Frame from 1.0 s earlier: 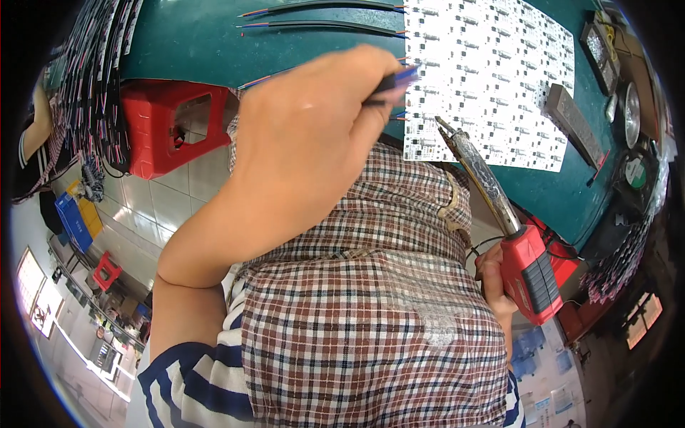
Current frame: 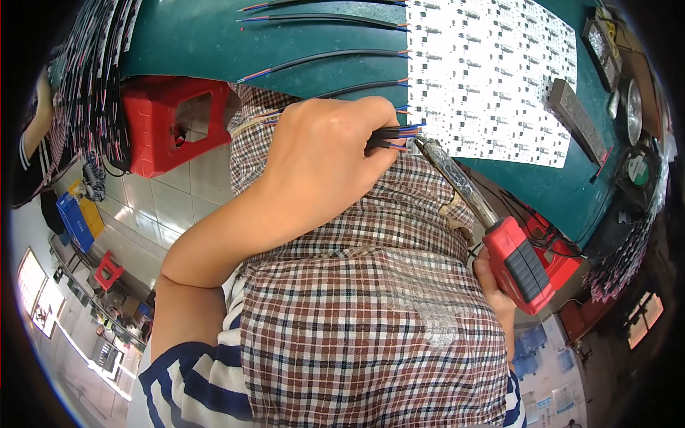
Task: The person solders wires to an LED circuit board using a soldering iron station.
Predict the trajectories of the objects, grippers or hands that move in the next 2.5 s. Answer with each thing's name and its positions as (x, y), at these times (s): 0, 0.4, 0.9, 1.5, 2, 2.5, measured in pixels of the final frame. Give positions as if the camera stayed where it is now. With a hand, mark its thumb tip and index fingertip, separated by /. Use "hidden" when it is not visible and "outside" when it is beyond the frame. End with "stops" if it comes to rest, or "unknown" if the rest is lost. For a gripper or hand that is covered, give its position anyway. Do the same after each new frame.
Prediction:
red soldering iron gun: (497, 229) (500, 237) (497, 237) (495, 244) (525, 235) (548, 223)
bunch of black wires: (390, 136) (394, 140) (393, 128) (400, 130) (396, 122) outside
left hand: (394, 138)/(379, 132) (396, 141)/(383, 135) (396, 137)/(387, 125) (395, 140)/(387, 126) (384, 133)/(377, 126) outside
right hand: (465, 261)/(479, 245) (464, 271)/(479, 255) (466, 268)/(481, 254) (467, 268)/(483, 256) (496, 257)/(506, 243) (510, 243)/(521, 232)

